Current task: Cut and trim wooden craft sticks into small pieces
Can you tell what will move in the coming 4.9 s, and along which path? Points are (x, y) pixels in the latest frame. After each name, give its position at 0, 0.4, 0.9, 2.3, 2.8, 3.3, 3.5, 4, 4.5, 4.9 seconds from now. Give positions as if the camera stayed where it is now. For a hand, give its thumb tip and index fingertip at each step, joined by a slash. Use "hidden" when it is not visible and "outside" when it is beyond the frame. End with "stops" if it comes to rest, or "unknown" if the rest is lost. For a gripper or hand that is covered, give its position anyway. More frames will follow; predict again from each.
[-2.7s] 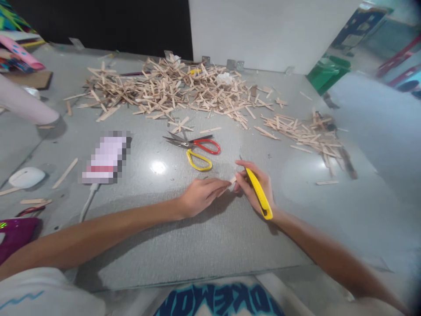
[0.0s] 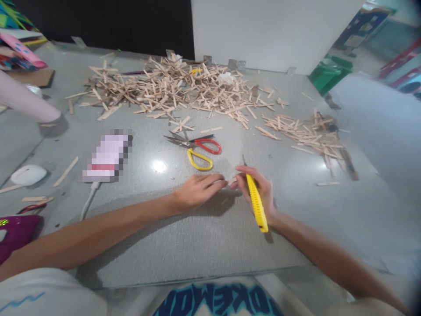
yellow utility knife: (256, 198) (255, 199) (263, 191) (252, 206) (270, 193) (270, 199) (269, 198) (266, 197) (264, 198) (261, 202)
small wooden craft stick piece: (231, 182) (229, 179) (225, 175) (216, 174) (215, 163) (221, 168) (221, 170) stops
left hand: (218, 185)/(226, 184) (216, 186)/(223, 185) (216, 176)/(216, 177) (228, 176)/(228, 178) (226, 174)/(221, 169) (227, 180)/(226, 173) (227, 181)/(227, 174) (228, 183)/(227, 177) (226, 186)/(224, 179) (224, 187)/(224, 181)
right hand: (237, 177)/(234, 171) (235, 177)/(231, 172) (242, 168)/(243, 162) (232, 187)/(231, 176) (244, 177)/(235, 171) (239, 181)/(238, 180) (238, 183)/(236, 181) (235, 182)/(234, 181) (235, 182)/(231, 183) (234, 183)/(230, 186)

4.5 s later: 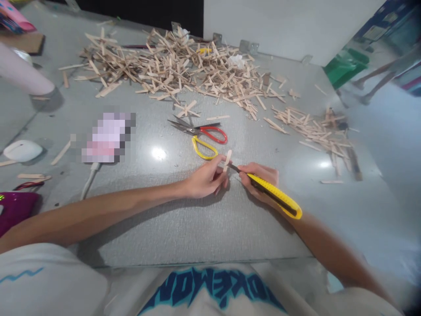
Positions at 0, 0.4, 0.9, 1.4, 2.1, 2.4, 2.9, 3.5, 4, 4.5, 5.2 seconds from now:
yellow utility knife: (270, 191) (267, 195) (269, 190) (269, 177) (268, 187) (263, 190) (255, 194) (251, 198) (251, 199) (255, 191) (260, 192)
small wooden craft stick piece: (227, 162) (227, 162) (226, 161) (226, 156) (233, 161) (237, 174) (232, 171) stops
left hand: (231, 176)/(229, 169) (229, 177)/(229, 171) (227, 178)/(227, 171) (231, 170)/(228, 165) (232, 171)/(232, 168) (230, 175)/(235, 176) (227, 174)/(228, 175) (225, 174)/(226, 176) (222, 175)/(225, 176) (220, 175)/(224, 179) (226, 172)/(227, 177)
right hand: (241, 174)/(237, 174) (240, 174)/(235, 177) (238, 170)/(237, 177) (241, 165)/(238, 168) (250, 165)/(246, 156) (243, 168)/(240, 163) (237, 173)/(234, 168) (236, 178)/(231, 172) (235, 178)/(229, 172) (238, 169)/(234, 166) (240, 169)/(239, 166)

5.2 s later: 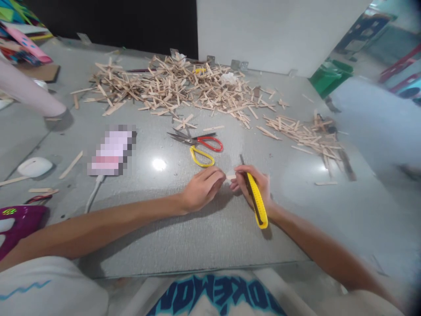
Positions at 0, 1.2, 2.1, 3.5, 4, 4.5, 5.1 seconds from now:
yellow utility knife: (255, 196) (269, 196) (262, 199) (258, 208) (263, 199) (258, 201) (265, 188)
small wooden craft stick piece: (230, 177) (224, 168) (223, 169) (223, 171) (223, 170) (220, 164) (222, 162)
left hand: (222, 179)/(224, 183) (227, 178)/(228, 172) (227, 180)/(225, 176) (224, 186)/(224, 179) (224, 185)/(225, 178) (226, 174)/(223, 172) (230, 172)/(226, 174)
right hand: (235, 174)/(234, 172) (240, 181)/(239, 176) (235, 184)/(231, 182) (232, 187)/(238, 199) (232, 179)/(233, 186) (232, 184)/(231, 181) (238, 174)/(238, 174)

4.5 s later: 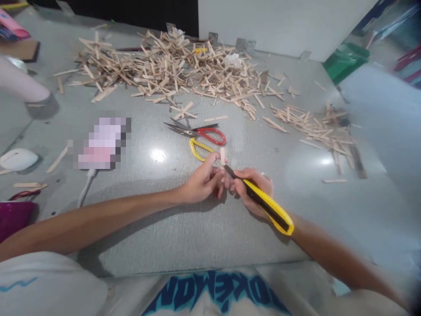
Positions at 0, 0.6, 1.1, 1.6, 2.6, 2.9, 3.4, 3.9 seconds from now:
yellow utility knife: (263, 201) (272, 187) (285, 178) (268, 189) (262, 195) (262, 196) (257, 194) (257, 196)
small wooden craft stick piece: (222, 159) (225, 158) (239, 168) (238, 175) (235, 177) (235, 177) (232, 174) (232, 175)
left hand: (228, 171)/(226, 168) (234, 169)/(229, 171) (234, 174)/(231, 176) (228, 178)/(233, 177) (225, 182)/(225, 185) (225, 179)/(225, 183) (219, 176)/(224, 180) (217, 175)/(223, 179)
right hand: (235, 181)/(235, 178) (242, 171)/(242, 171) (262, 153)/(252, 150) (243, 167)/(239, 161) (239, 170)/(232, 166) stops

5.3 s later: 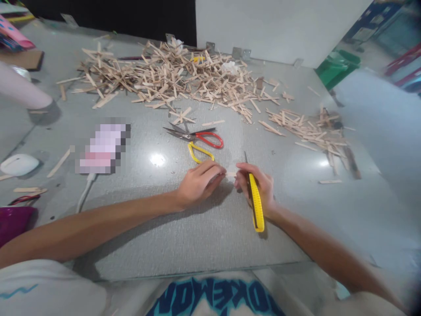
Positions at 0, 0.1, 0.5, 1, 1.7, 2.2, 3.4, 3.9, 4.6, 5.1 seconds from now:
yellow utility knife: (255, 199) (255, 200) (254, 200) (257, 199) (259, 200) (272, 199) (270, 195) stops
small wooden craft stick piece: (230, 175) (230, 174) (229, 175) (229, 173) (222, 170) (224, 162) stops
right hand: (239, 176)/(234, 169) (238, 176)/(234, 169) (237, 177)/(233, 169) (238, 175)/(236, 167) (234, 178)/(234, 167) (242, 178)/(242, 174) (240, 178)/(239, 178) (240, 178)/(238, 178) stops

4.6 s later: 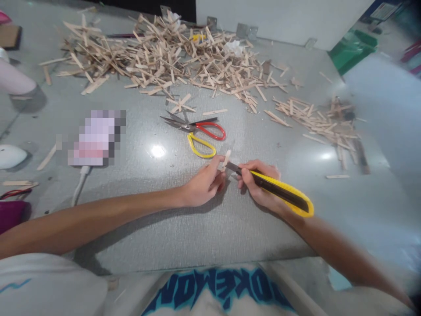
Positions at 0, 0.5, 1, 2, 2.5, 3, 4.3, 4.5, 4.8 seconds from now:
yellow utility knife: (275, 189) (275, 192) (274, 188) (278, 186) (274, 189) (266, 200) (270, 191) (274, 183) (276, 185)
left hand: (227, 177)/(228, 169) (228, 173)/(229, 166) (227, 176)/(228, 169) (226, 179)/(229, 169) (227, 178)/(229, 169) (229, 173)/(228, 166) (230, 169)/(228, 166) stops
right hand: (241, 168)/(240, 175) (241, 172)/(239, 174) (241, 172)/(237, 175) (240, 166)/(241, 178) (237, 168)/(239, 180) (233, 175)/(234, 178) (239, 174)/(237, 172) (243, 166)/(240, 170) (244, 172)/(241, 171)

